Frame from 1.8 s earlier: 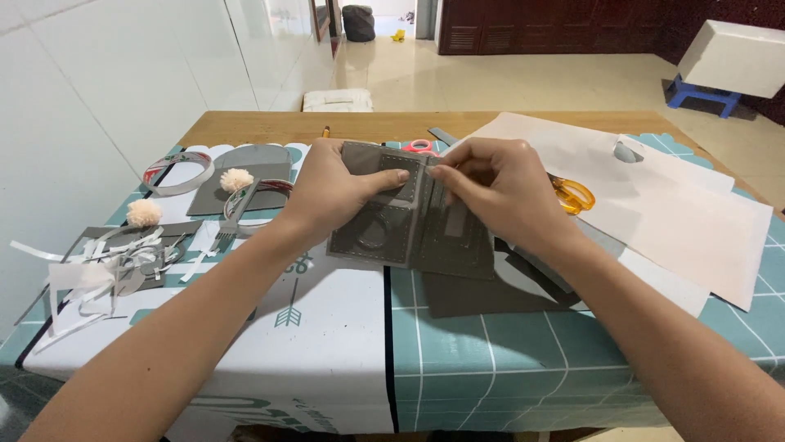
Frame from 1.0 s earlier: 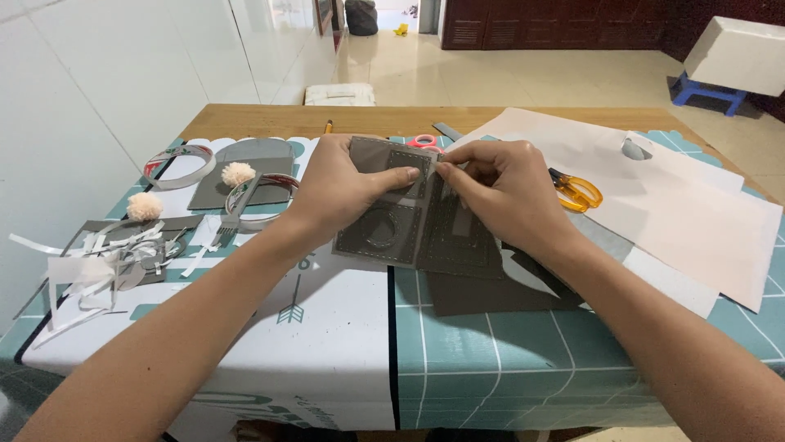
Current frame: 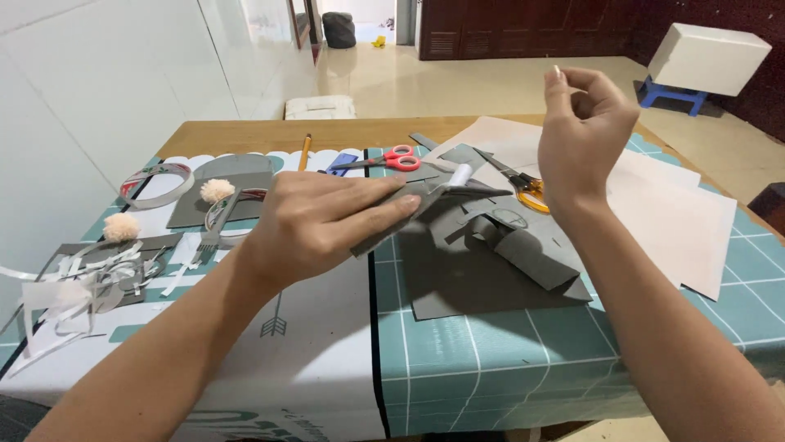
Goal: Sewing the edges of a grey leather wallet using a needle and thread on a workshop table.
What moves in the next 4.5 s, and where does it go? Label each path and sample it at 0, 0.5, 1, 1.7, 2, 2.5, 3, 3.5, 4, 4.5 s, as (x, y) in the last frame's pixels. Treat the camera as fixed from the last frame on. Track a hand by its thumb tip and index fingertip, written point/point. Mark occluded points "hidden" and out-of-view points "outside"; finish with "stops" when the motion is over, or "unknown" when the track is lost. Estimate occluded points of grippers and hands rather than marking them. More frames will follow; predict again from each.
grey leather wallet: (415, 203) (415, 194) (393, 185) (398, 195) stops
sewing needle with white thread: (557, 70) (497, 107) (433, 147) (411, 161) stops
left hand: (406, 214)/(409, 202) (400, 201)/(408, 206) (392, 178)/(391, 164) (390, 165)/(391, 156) (392, 164)/(391, 155) (393, 166)/(394, 157) (393, 166)/(394, 156) (393, 164)/(394, 157) (393, 165)/(396, 157) (396, 169)/(400, 153)
right hand: (555, 66)/(543, 86) (503, 96)/(505, 106) (441, 145)/(440, 154) (425, 168)/(427, 178) (424, 167)/(422, 174) stops

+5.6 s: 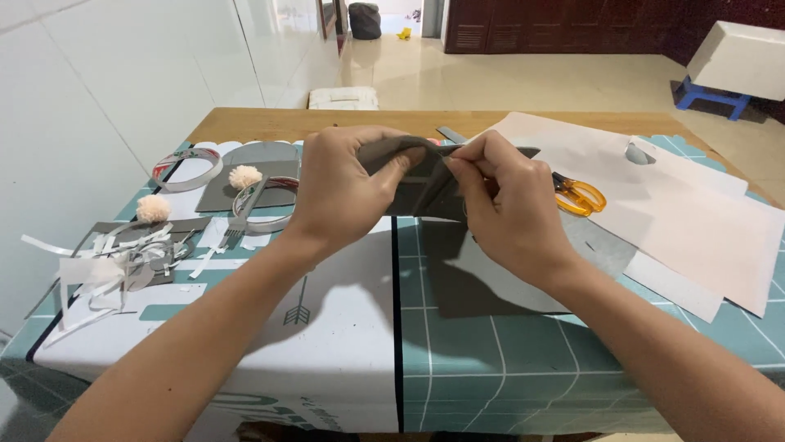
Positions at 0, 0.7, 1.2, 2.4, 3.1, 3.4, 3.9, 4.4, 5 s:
grey leather wallet: (429, 179) (408, 212) (443, 218) (425, 242) (424, 243) (428, 241) (434, 238) (437, 242) (431, 226)
sewing needle with white thread: (444, 157) (594, 50) (450, 144) (431, 171) (429, 183) (426, 186) (428, 179) (431, 180) (429, 171)
left hand: (421, 152)/(432, 144) (397, 181)/(400, 169) (432, 191)/(427, 136) (432, 204)/(439, 168) (434, 202)/(420, 180) (424, 198)/(417, 178) (415, 184)/(425, 158) (420, 191)/(432, 162) (403, 184)/(415, 157)
right hand: (458, 160)/(462, 175) (603, 67)/(596, 85) (454, 158)/(443, 162) (450, 175)/(441, 173) (447, 187)/(438, 184) (447, 186)/(438, 186) (448, 181)/(439, 183) (449, 181)/(440, 187) (441, 174)/(432, 181)

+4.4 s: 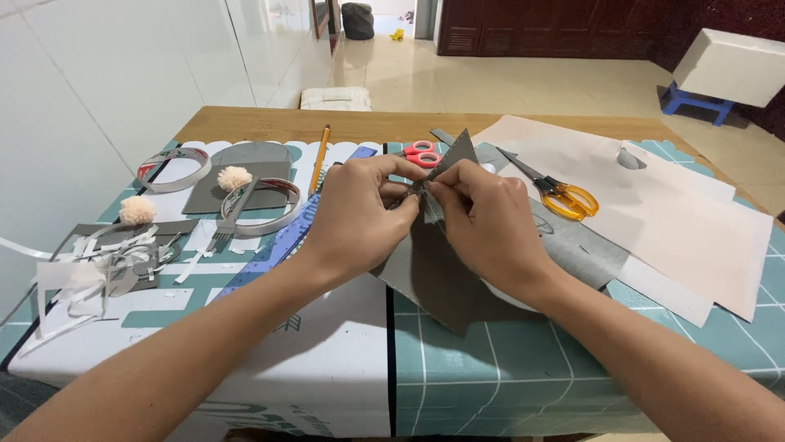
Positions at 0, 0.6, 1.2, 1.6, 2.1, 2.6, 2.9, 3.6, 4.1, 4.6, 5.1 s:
grey leather wallet: (432, 246) (426, 230) (437, 227) (437, 224) (447, 230) (440, 237) (432, 236) (429, 245) (425, 249) stops
sewing needle with white thread: (426, 183) (423, 174) (435, 167) hidden hidden hidden hidden hidden hidden hidden hidden
left hand: (414, 194)/(426, 165) (397, 187)/(409, 159) (426, 172)/(438, 160) (426, 192)/(418, 89) (444, 196)/(429, 196) (445, 195)/(406, 192) (434, 183)/(394, 179) (429, 180)/(387, 186) (435, 185)/(385, 183) (430, 185)/(387, 184) (426, 181)/(383, 180)
right hand: (443, 184)/(435, 190) (435, 177)/(427, 184) (437, 169)/(429, 179) (450, 170)/(438, 180) (453, 175)/(433, 181) (455, 197)/(429, 190) (459, 199)/(424, 185) (458, 204)/(419, 182) (450, 197)/(429, 186) (449, 198)/(426, 162) (450, 197)/(425, 161)

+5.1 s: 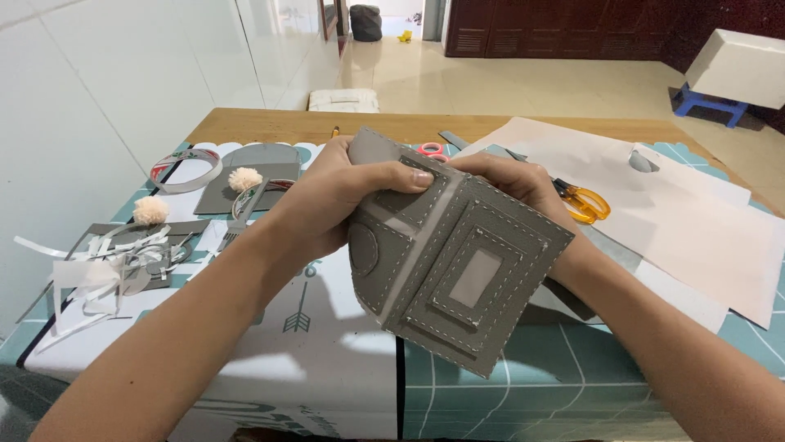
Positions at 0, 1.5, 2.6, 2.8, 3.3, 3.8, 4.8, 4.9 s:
grey leather wallet: (433, 250) (425, 222) (426, 226) (426, 227) (430, 243) (428, 240) (448, 232) (461, 239)
sewing needle with white thread: hidden (518, 116) (444, 178) (444, 179) (447, 189) (447, 189) (468, 155) (467, 147)
left hand: (438, 186)/(394, 184) (425, 169)/(367, 182) (429, 174)/(362, 186) (430, 175)/(354, 184) (434, 193)/(373, 196) (423, 189)/(406, 189) (442, 176)/(401, 108) (440, 169)/(394, 110)
right hand: (461, 201)/(436, 164) (521, 109)/(515, 120) (461, 182)/(450, 188) (461, 184)/(450, 193) (462, 195)/(466, 218) (464, 191)/(453, 198) (472, 169)/(479, 177) (476, 164)/(488, 175)

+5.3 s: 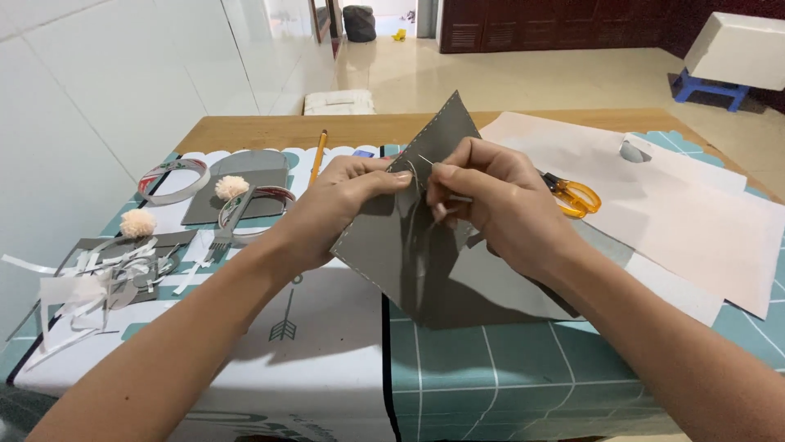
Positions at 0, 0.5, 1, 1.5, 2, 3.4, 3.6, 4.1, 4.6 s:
grey leather wallet: (413, 219) (416, 222) (416, 221) (417, 222) (422, 221) (402, 118) (410, 114) (423, 113) (423, 112)
left hand: (412, 174)/(422, 202) (416, 187)/(430, 208) (417, 176)/(437, 213) (414, 177)/(429, 214) (415, 180)/(399, 221) (390, 173)/(401, 168) (397, 177)/(403, 175) (386, 187)/(405, 174) (387, 180)/(403, 174)
right hand: (439, 168)/(452, 188) (435, 177)/(445, 199) (435, 176)/(441, 201) (435, 176)/(438, 200) (433, 179)/(439, 203) (429, 184)/(419, 199) (433, 187)/(411, 195) (435, 182)/(439, 222) (435, 183)/(440, 219)

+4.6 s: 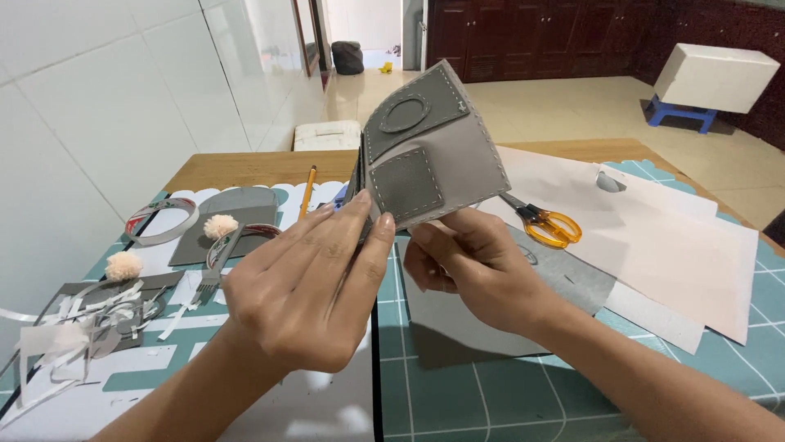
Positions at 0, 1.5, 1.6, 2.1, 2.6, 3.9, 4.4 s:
grey leather wallet: (405, 163) (419, 173) (419, 174) (425, 181) (438, 186) stops
left hand: (371, 233)/(387, 225) (373, 244)/(392, 228) (373, 243)/(392, 231) (370, 253)/(393, 235) (386, 244)/(395, 238) (394, 244)/(393, 237) (380, 252)/(395, 241)
right hand: (419, 226)/(426, 261) (426, 229)/(428, 261) (426, 229)/(429, 260) (428, 228)/(428, 262) (435, 235)/(422, 265) stops

